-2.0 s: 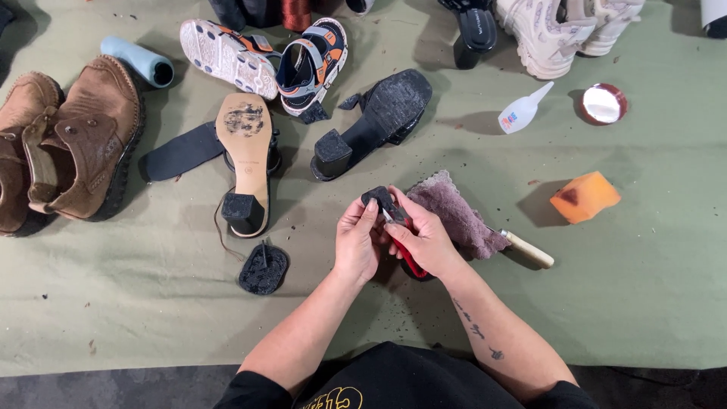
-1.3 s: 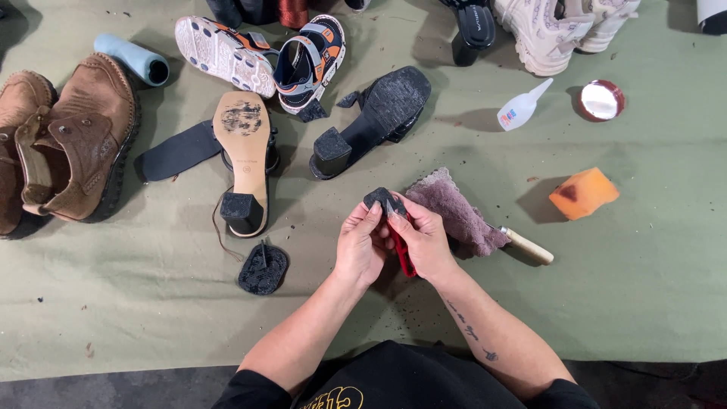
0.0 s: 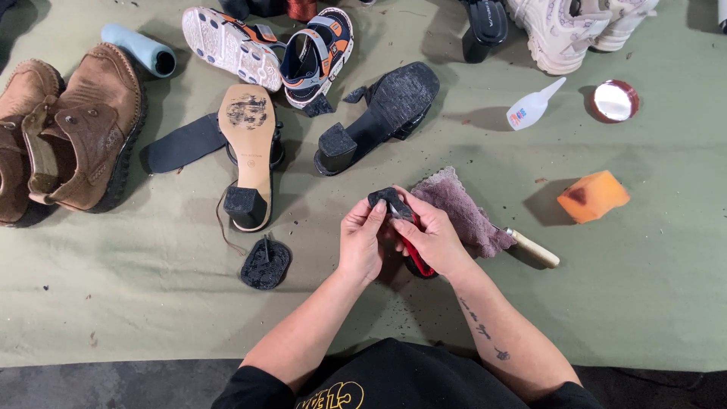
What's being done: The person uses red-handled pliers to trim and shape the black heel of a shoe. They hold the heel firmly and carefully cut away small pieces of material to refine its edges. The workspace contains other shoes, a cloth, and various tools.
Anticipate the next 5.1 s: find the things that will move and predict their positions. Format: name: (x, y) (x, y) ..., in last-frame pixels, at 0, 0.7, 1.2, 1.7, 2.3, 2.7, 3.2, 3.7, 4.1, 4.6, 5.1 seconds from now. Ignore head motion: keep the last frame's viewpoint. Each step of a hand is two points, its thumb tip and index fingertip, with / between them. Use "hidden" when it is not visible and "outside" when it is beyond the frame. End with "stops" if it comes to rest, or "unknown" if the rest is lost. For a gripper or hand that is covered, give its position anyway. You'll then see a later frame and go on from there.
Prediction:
red-handled snips: (411, 247) (414, 243) (408, 244) (414, 244) (413, 243) (406, 233) (416, 242) (416, 242) (429, 224) (429, 232) (422, 238)
left hand: (385, 203)/(390, 203) (384, 203)/(390, 201) (382, 203)/(390, 204) (386, 201)/(393, 202) (388, 203)/(394, 205) (390, 199)/(395, 204) (384, 199)/(390, 206) (386, 194)/(396, 199) (383, 202)/(391, 205) (404, 214)/(400, 199) (379, 192)/(393, 210)
right hand: (393, 223)/(394, 185) (396, 221)/(397, 185) (395, 215)/(397, 189) (400, 217)/(396, 187) (398, 213)/(396, 187) (407, 199)/(401, 193) (400, 216)/(397, 187) (396, 222)/(393, 190) (424, 191)/(418, 181) (406, 211)/(407, 203) (404, 212)/(405, 212)

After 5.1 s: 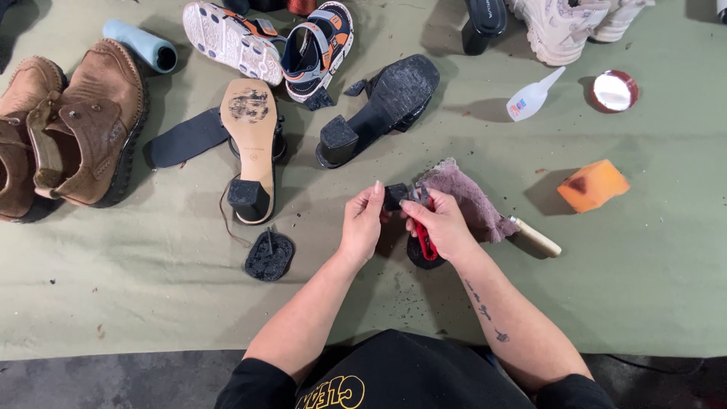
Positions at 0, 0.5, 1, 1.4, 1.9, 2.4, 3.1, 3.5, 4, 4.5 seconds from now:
small black rubber heel piece: (395, 195) (391, 188) (389, 185) (387, 188) (391, 191) (387, 197) (386, 193) (388, 188) (386, 188) (380, 190)
red-handled snips: (421, 229) (419, 222) (414, 230) (416, 230) (418, 232) (475, 196) (426, 229) (414, 234) (413, 235) (405, 236)
left hand: (379, 184)/(393, 202) (383, 186)/(392, 187) (386, 188)/(389, 184) (385, 188)/(388, 188) (396, 192)/(399, 191) (387, 196)/(390, 199) (385, 190)/(389, 188) (385, 191)/(386, 188) (386, 193)/(388, 195) (380, 191)/(388, 201)
right hand: (404, 203)/(405, 204) (429, 183)/(414, 181) (400, 209)/(395, 183) (403, 210)/(397, 185) (401, 211)/(394, 188) (475, 163)/(471, 148) (409, 210)/(399, 182) (402, 215)/(398, 189) (396, 211)/(391, 185) (387, 209)/(386, 188)

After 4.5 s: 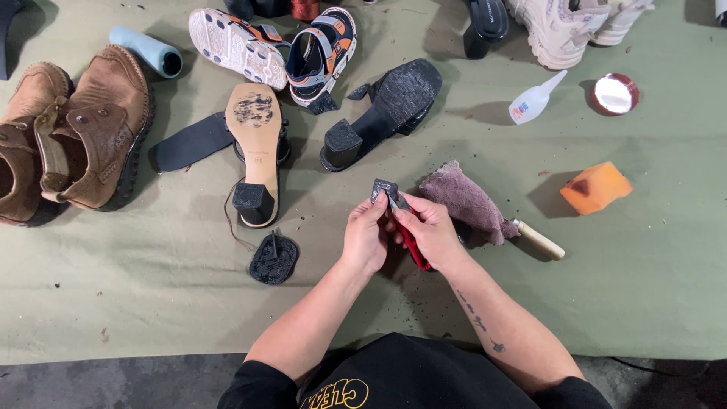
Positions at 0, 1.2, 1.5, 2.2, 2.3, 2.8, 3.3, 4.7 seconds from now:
small black rubber heel piece: (385, 192) (392, 205) (382, 194) (391, 196) (392, 197) (392, 198) (395, 196) (397, 208)
red-handled snips: (410, 237) (429, 220) (430, 226) (419, 238) (419, 238) (418, 235) (419, 235) (425, 240)
right hand: (392, 211)/(390, 190) (426, 187)/(422, 173) (420, 203)/(418, 173) (400, 222)/(395, 192) (399, 221)/(396, 193) (400, 213)/(393, 192) (400, 217)/(395, 192) (409, 225)/(399, 209)

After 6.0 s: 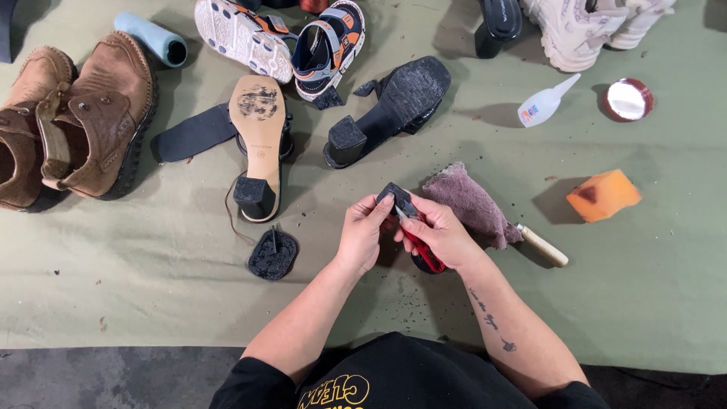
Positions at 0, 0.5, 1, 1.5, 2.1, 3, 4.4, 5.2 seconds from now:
small black rubber heel piece: (394, 197) (391, 199) (391, 197) (387, 203) (392, 208) (397, 209) stops
right hand: (402, 221)/(396, 192) (405, 209)/(400, 188) (408, 215)/(400, 190) (418, 210)/(409, 187) (414, 206)/(405, 197) (411, 212)/(402, 195) (406, 224)/(397, 203) (406, 216)/(402, 197)

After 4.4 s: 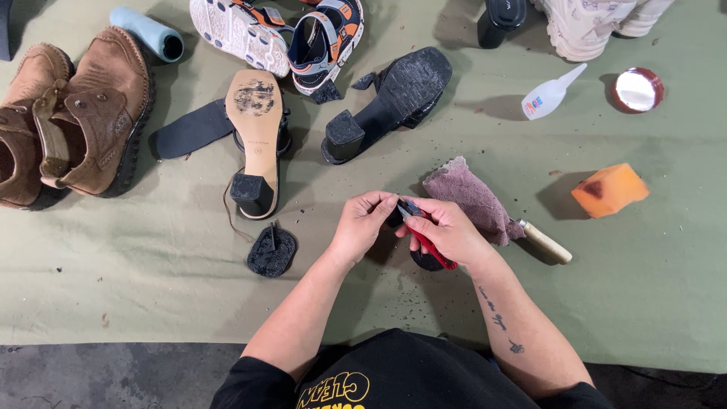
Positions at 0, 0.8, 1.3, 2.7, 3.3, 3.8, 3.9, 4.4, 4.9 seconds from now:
small black rubber heel piece: (400, 211) (394, 210) (400, 211) (393, 206) (382, 192) (388, 183) (389, 186) (386, 189) (379, 190)
red-handled snips: (426, 240) (417, 236) (427, 240) (408, 240) (424, 222) (413, 215) (416, 220) stops
left hand: (397, 194)/(403, 204) (392, 194)/(401, 206) (393, 193)/(405, 200) (383, 194)/(397, 198) (374, 177)/(382, 180) (381, 179)/(389, 178) (381, 179)/(389, 179) (390, 181)/(396, 186) (385, 183)/(389, 187)
right hand: (406, 220)/(397, 198) (406, 211)/(402, 192) (406, 223)/(397, 193) (403, 210)/(400, 188) (414, 196)/(410, 185) (399, 187)/(400, 161) (400, 195)/(398, 172) (399, 204)/(394, 177) (399, 204)/(395, 178)

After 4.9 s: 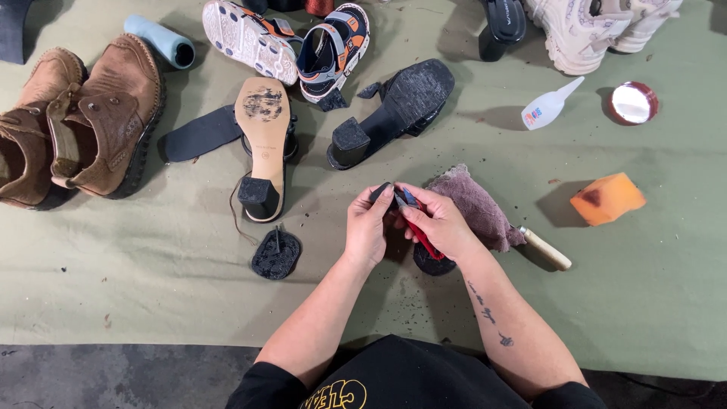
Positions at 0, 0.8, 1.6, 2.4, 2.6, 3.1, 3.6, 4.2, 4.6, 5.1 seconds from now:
red-handled snips: (419, 231) (407, 233) (417, 231) (417, 232) (414, 234) (405, 233) (402, 234) (408, 232) stops

